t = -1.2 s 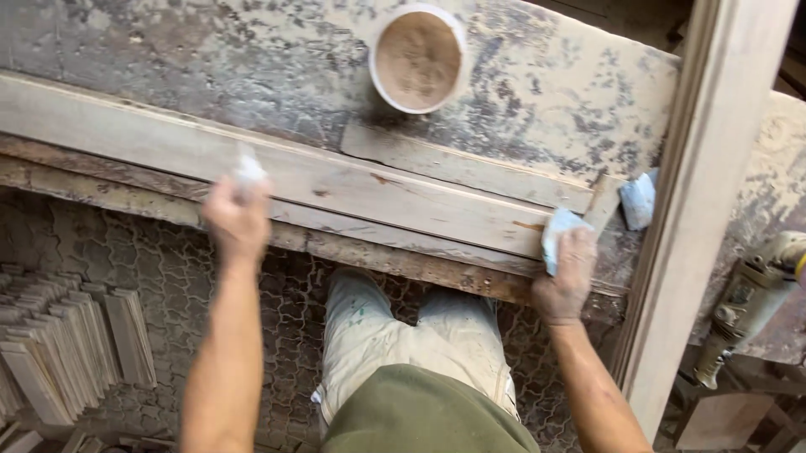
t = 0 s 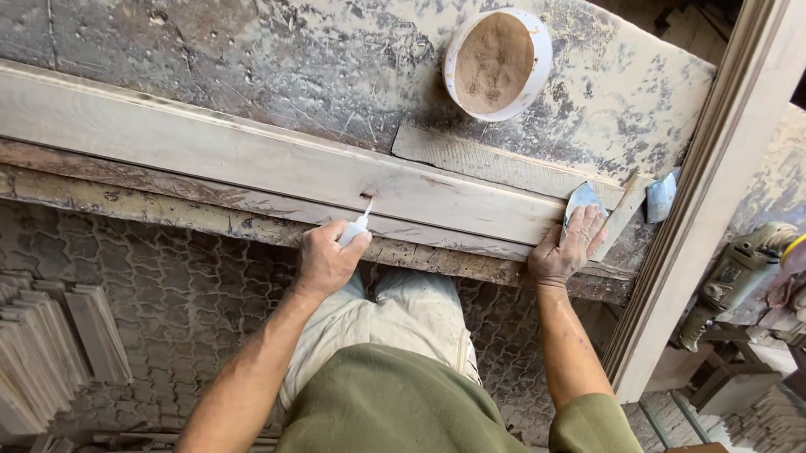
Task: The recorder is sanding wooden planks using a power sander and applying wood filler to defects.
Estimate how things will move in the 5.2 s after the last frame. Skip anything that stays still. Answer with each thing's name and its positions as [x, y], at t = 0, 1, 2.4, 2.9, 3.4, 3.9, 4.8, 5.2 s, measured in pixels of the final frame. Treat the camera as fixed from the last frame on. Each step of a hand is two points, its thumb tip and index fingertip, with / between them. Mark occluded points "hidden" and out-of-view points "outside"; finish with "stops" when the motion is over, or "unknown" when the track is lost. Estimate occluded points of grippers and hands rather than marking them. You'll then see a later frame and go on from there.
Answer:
small white glue bottle: [354, 232] [379, 200] [279, 172] [496, 138] [487, 33] outside stops
folded light blue sandpaper: [582, 208] [580, 192] [523, 253] [767, 204] [797, 126] stops
power sander with yellow disc: [730, 283] [730, 283] [730, 283] [730, 283] [730, 283] [751, 322] [256, 443] outside
left hand: [365, 238]/[350, 250] [385, 207]/[370, 220] [282, 216]/[287, 173] [529, 164]/[533, 145] [532, 57]/[527, 30] [457, 164]/[446, 139] [290, 413]/[317, 352] [54, 371]/[69, 331]
right hand: [555, 227]/[578, 205] [549, 215]/[575, 196] [521, 265]/[524, 257] [765, 216]/[764, 218] [713, 230]/[769, 234] [699, 327]/[733, 330] [293, 434]/[303, 361] [166, 389]/[133, 328]

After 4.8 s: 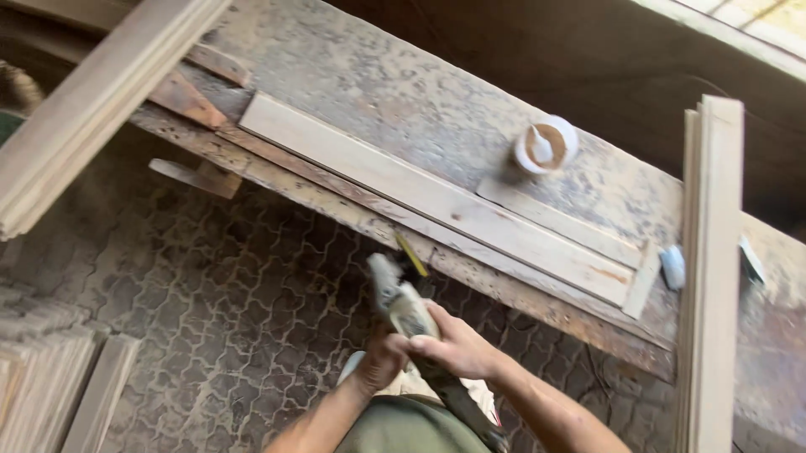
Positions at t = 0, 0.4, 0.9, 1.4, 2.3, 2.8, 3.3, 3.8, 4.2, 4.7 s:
power sander with yellow disc: [411, 317] [232, 273] [200, 167] [242, 133] [298, 155] [422, 222] [505, 252] [441, 243] [458, 250] [332, 202]
left hand: [406, 347]/[427, 315] [251, 287]/[262, 271] [229, 169]/[209, 150] [256, 158]/[231, 137] [310, 186]/[279, 164] [417, 253]/[397, 230] [494, 285]/[475, 253] [445, 279]/[419, 251] [457, 284]/[436, 258] [337, 229]/[316, 213]
right hand: [417, 348]/[413, 325] [300, 334]/[297, 282] [249, 258]/[257, 217] [479, 243]/[506, 232] [485, 254]/[520, 238] [509, 271]/[539, 256] [556, 294]/[589, 285] [562, 291]/[594, 282] [565, 299]/[599, 289] [577, 294]/[606, 283]

